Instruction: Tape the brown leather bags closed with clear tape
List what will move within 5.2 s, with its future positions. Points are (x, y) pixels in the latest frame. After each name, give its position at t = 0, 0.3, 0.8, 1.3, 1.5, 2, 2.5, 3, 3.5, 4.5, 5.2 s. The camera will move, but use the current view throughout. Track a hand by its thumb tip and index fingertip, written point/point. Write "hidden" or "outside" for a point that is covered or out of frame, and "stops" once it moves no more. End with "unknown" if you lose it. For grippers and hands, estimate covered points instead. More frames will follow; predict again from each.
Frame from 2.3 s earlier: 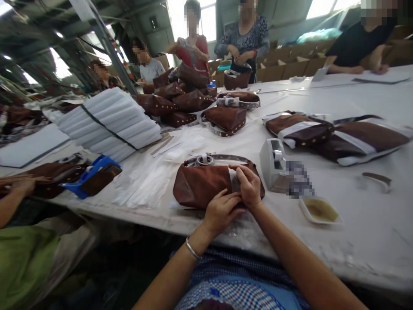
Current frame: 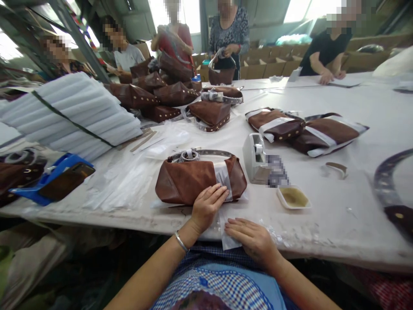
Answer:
left hand: (221, 200)/(229, 192) (221, 200)/(228, 192) (222, 202)/(228, 195) (220, 209)/(225, 201) (225, 209)/(224, 203) (220, 195)/(220, 184) (219, 196)/(226, 183) (220, 194)/(224, 183) (216, 194)/(224, 183) (218, 194)/(225, 183) (215, 196)/(224, 184)
right hand: (239, 234)/(225, 232) (242, 233)/(226, 231) (235, 207)/(220, 205) (233, 200)/(222, 198) (231, 193)/(221, 192) (223, 181)/(226, 183) (226, 175)/(229, 170) (274, 164)/(273, 162) (263, 155)/(262, 157) (283, 184)/(277, 184) (235, 182)/(224, 179)

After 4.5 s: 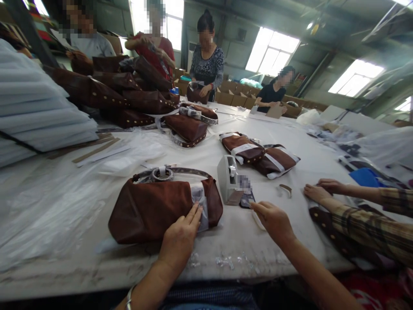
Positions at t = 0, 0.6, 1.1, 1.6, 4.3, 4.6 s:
left hand: (194, 222)/(201, 208) (190, 224)/(201, 208) stops
right hand: (254, 208)/(248, 207) (218, 214)/(206, 212) unknown

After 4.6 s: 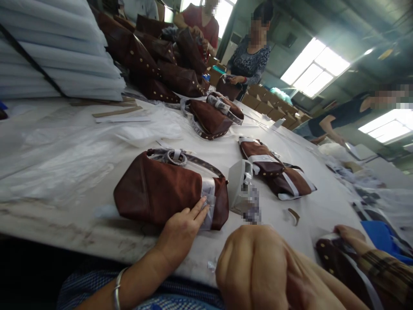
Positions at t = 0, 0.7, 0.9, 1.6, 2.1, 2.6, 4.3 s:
brown leather handbag: (171, 193) (175, 193) (175, 193) (177, 193) (181, 194) (186, 187) (189, 150)
white translucent wrapping strip: (208, 199) (207, 214) (207, 213) (205, 199) (204, 205) (209, 180) (223, 209)
left hand: (191, 221)/(208, 206) (192, 220)/(208, 206) (191, 220)/(207, 207) (189, 222)/(207, 206) (193, 231)/(203, 218) (142, 213)/(164, 203) (160, 176)/(170, 159)

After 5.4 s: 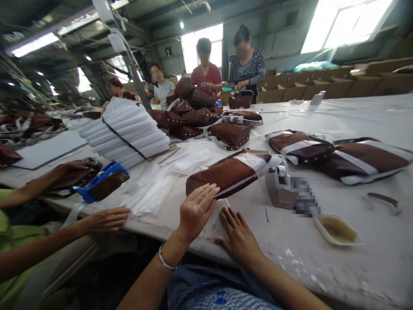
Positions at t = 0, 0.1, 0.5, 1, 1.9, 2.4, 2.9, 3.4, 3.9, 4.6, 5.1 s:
brown leather handbag: (231, 174) (236, 179) (237, 183) (228, 199) (224, 198) (225, 199) (226, 199) (229, 199) (226, 199) (228, 201) (222, 199)
white translucent wrapping strip: (223, 204) hidden hidden hidden hidden hidden hidden hidden (200, 179) (202, 178) (200, 170)
left hand: (212, 198)/(219, 188) (218, 202)/(226, 193) (217, 209)/(225, 200) (212, 228)/(219, 226) (207, 224)/(211, 224) (206, 224)/(210, 223) (205, 225)/(210, 224) (205, 224)/(211, 223) (206, 224)/(212, 223) (207, 226)/(212, 224) (210, 227)/(216, 225)
right hand: (217, 235)/(220, 212) (216, 229)/(220, 208) (216, 227)/(211, 222) (220, 181)/(220, 185) (204, 184)/(202, 185) (205, 183)/(202, 185) (208, 182)/(208, 184) (206, 183)/(204, 185) (201, 176)/(200, 177) (205, 174)/(211, 175) (198, 174)/(200, 175)

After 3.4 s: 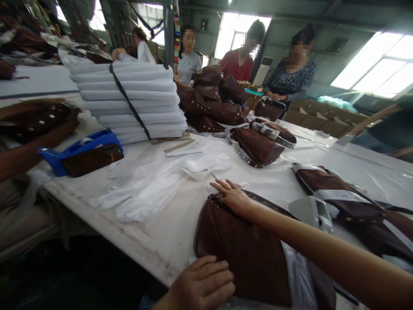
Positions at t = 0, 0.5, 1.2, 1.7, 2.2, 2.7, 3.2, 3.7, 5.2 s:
brown leather handbag: (259, 250) (262, 255) (266, 262) (258, 256) (263, 262) (269, 260) (267, 255) (272, 259) (268, 258)
white translucent wrapping strip: hidden (221, 201) (228, 204) (224, 188) (237, 202) (237, 270) (236, 260) (235, 254) (236, 260)
left hand: (226, 290)/(234, 288) (228, 292)/(235, 290) (228, 294)/(236, 292) (234, 300)/(242, 297) (235, 306)/(245, 303) (227, 304)/(235, 298) (226, 295)/(241, 284) (231, 290)/(246, 276) (227, 296)/(244, 284)
right hand: (221, 203)/(218, 205) (224, 197)/(222, 197) (237, 202)/(240, 203) (220, 192)/(221, 193) (238, 203)/(235, 202) (252, 301)/(238, 301) outside outside outside

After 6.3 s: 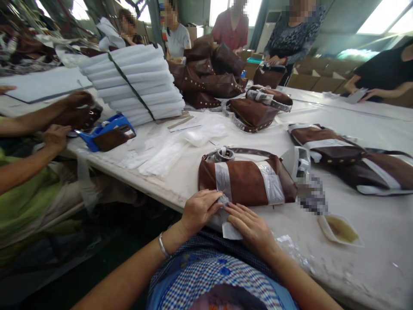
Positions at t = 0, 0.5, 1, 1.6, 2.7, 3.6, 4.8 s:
right hand: (236, 224)/(226, 220) (235, 237)/(224, 230) (238, 236)/(229, 216) (235, 205)/(229, 203) (242, 241)/(225, 229) (237, 210)/(223, 207) (223, 169)/(228, 166)

